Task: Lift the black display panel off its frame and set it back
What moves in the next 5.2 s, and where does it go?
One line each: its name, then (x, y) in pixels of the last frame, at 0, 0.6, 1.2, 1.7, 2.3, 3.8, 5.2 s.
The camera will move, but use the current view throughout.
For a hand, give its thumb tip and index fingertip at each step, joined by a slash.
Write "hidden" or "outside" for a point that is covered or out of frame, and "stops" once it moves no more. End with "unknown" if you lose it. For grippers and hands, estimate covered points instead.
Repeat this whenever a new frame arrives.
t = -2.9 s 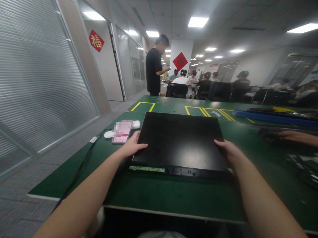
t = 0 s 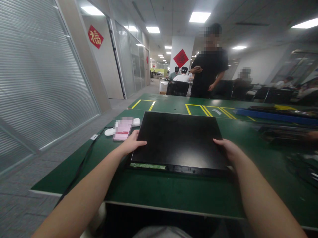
right hand: (212, 142)/(211, 139) (211, 142)/(210, 139) (211, 141)/(210, 139) (211, 142)/(210, 139) (211, 141)/(210, 139) (222, 138)/(221, 135) (217, 139)/(217, 138)

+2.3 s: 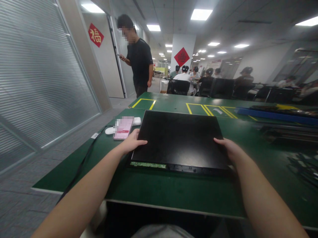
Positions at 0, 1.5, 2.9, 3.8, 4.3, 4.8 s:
right hand: (212, 141)/(211, 139) (223, 137)/(222, 134) (218, 138)/(218, 138) (218, 140)/(218, 139) unknown

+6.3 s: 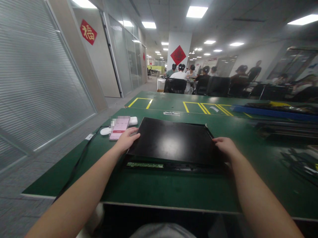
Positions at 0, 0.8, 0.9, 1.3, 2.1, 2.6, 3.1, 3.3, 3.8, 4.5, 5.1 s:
left hand: (141, 134)/(141, 130) (141, 139)/(140, 136) (141, 139)/(140, 136) (143, 140)/(142, 130) (138, 160)/(150, 145) (139, 159)/(151, 147) (141, 156)/(149, 145) (140, 145)/(142, 138) (137, 142)/(140, 140) (136, 139)/(138, 138) (137, 134)/(138, 129)

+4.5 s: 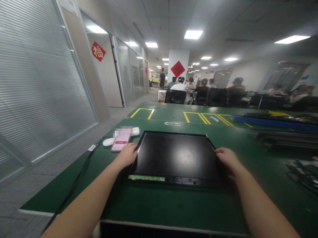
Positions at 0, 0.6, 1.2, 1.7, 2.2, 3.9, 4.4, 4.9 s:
black display panel: (175, 153) (175, 149) (175, 149) (175, 150) (175, 149) (184, 143) hidden hidden
left hand: (138, 150)/(140, 149) (139, 145)/(140, 139) (140, 145)/(138, 138) (145, 145)/(144, 140) (146, 146)/(145, 138) (141, 138)/(143, 135) (147, 149)/(147, 144) (143, 152)/(147, 147)
right hand: (217, 156)/(213, 153) (218, 155)/(214, 153) (218, 155)/(214, 152) (218, 155)/(214, 152) (218, 154)/(214, 152) (227, 141)/(223, 146) unknown

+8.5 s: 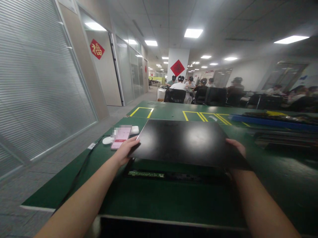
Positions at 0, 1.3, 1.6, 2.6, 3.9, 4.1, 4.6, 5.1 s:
black display panel: (184, 141) (180, 138) (178, 143) stops
left hand: (142, 140)/(145, 136) (143, 142)/(141, 136) (146, 147)/(143, 140) (147, 149)/(143, 142) stops

